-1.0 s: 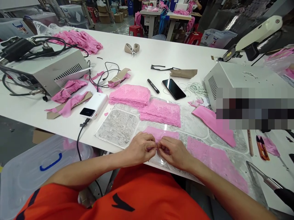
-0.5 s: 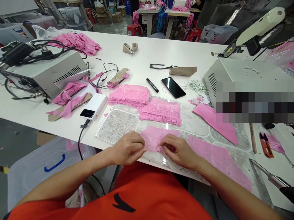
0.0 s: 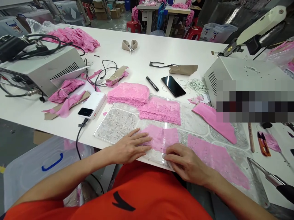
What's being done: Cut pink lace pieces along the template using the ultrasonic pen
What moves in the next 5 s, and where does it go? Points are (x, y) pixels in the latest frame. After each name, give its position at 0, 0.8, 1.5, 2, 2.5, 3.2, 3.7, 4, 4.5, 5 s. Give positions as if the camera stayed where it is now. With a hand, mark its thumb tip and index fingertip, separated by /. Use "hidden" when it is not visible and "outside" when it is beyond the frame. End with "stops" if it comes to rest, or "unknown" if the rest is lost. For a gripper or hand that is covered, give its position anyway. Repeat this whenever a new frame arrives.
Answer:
left hand: (144, 153)/(151, 149) (149, 154)/(156, 148) (135, 146)/(135, 148) (135, 149)/(136, 148) (134, 145)/(134, 148) (130, 151)/(138, 145) (135, 143)/(149, 141) (159, 159)/(173, 155) (197, 109)/(196, 111) (202, 110)/(202, 105)
right hand: (170, 158)/(162, 159) (172, 155)/(162, 152) (140, 145)/(137, 147) (141, 146)/(137, 148) (137, 147)/(137, 149) (167, 137)/(161, 134) (196, 153)/(189, 149) (197, 166)/(190, 159) (221, 124)/(220, 123) (224, 124)/(219, 126)

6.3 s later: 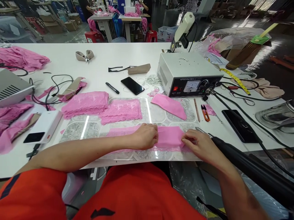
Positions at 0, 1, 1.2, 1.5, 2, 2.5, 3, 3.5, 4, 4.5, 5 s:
plain pink mesh piece: (169, 137) (170, 134) (170, 134) (169, 133) (166, 136) (168, 133) (162, 135) (119, 140) (122, 141) (120, 140) (125, 130)
plain pink mesh piece: hidden hidden hidden hidden hidden (160, 140) (160, 140) (160, 140) (160, 140) (160, 140) (172, 136)
left hand: (153, 139)/(153, 144) (154, 140)/(154, 144) (154, 140)/(154, 144) (156, 141)/(156, 142) (154, 136)/(156, 139) (148, 139)/(149, 143) (152, 134)/(151, 140) (116, 128)/(117, 133) (108, 137)/(110, 138) (103, 136)/(108, 133) (166, 145)/(173, 142)
right hand: (182, 137)/(184, 144) (161, 144)/(160, 147) (162, 144)/(162, 148) (164, 142)/(164, 146) (169, 139)/(168, 137) (183, 135)/(178, 131) (175, 125)/(167, 120) (126, 130)/(117, 129) (146, 143)/(144, 145) (159, 141)/(154, 140) (186, 139)/(186, 139)

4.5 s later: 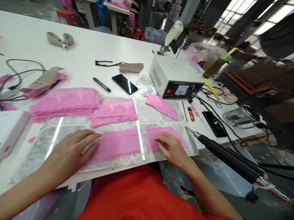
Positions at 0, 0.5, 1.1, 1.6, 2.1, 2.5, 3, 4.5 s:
plain pink mesh piece: (116, 144) (122, 133) stops
plain pink mesh piece: (166, 136) (172, 137) (174, 135) (174, 135) (174, 136) stops
left hand: (98, 142)/(102, 138) (164, 146)/(170, 142) (164, 148)/(171, 142) (165, 148)/(171, 143) (166, 148)/(171, 143) (165, 147)/(172, 143) (165, 147)/(172, 143) (175, 146)/(183, 143)
right hand: (158, 142)/(154, 142) (181, 138)/(179, 139) (182, 139)/(179, 141) (184, 139)/(178, 134) (186, 142)/(183, 142) (183, 141)/(181, 141) (185, 141)/(184, 136) (190, 142)/(186, 140)

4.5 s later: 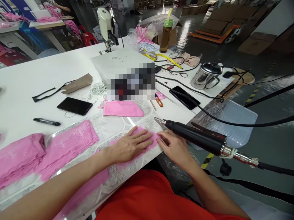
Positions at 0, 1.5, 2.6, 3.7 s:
black ultrasonic pen: (195, 136) (195, 136) (198, 136) (227, 137)
right hand: (159, 138)/(157, 136) (168, 141)/(163, 139) (171, 133)/(183, 118) (204, 132)/(203, 127)

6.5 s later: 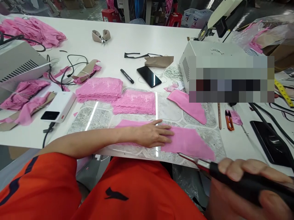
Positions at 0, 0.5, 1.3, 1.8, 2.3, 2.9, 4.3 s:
black ultrasonic pen: (255, 186) (234, 176) (225, 176) (216, 170) (223, 170) (220, 161) (227, 166)
left hand: (164, 145)/(170, 143) (165, 146)/(170, 144) (153, 139)/(159, 140) (138, 150)/(147, 145) (138, 151)/(148, 139) (139, 150)/(149, 138) (141, 154)/(152, 140)
right hand: (251, 187)/(255, 173) (216, 170)/(219, 161) (211, 171)/(215, 161) (194, 161)/(198, 152) (198, 156)/(202, 147) (196, 149)/(198, 141) (199, 153)/(202, 145)

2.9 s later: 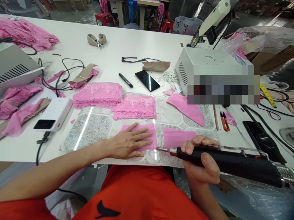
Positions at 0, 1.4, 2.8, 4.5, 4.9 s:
black ultrasonic pen: (228, 164) (236, 170) hidden (147, 157) (126, 158)
left hand: (143, 156)/(152, 143) (145, 160)/(155, 145) (113, 149)/(122, 141) (98, 153)/(112, 152) (100, 154)/(113, 153)
right hand: (203, 153)/(204, 145) (207, 158)/(209, 149) unknown

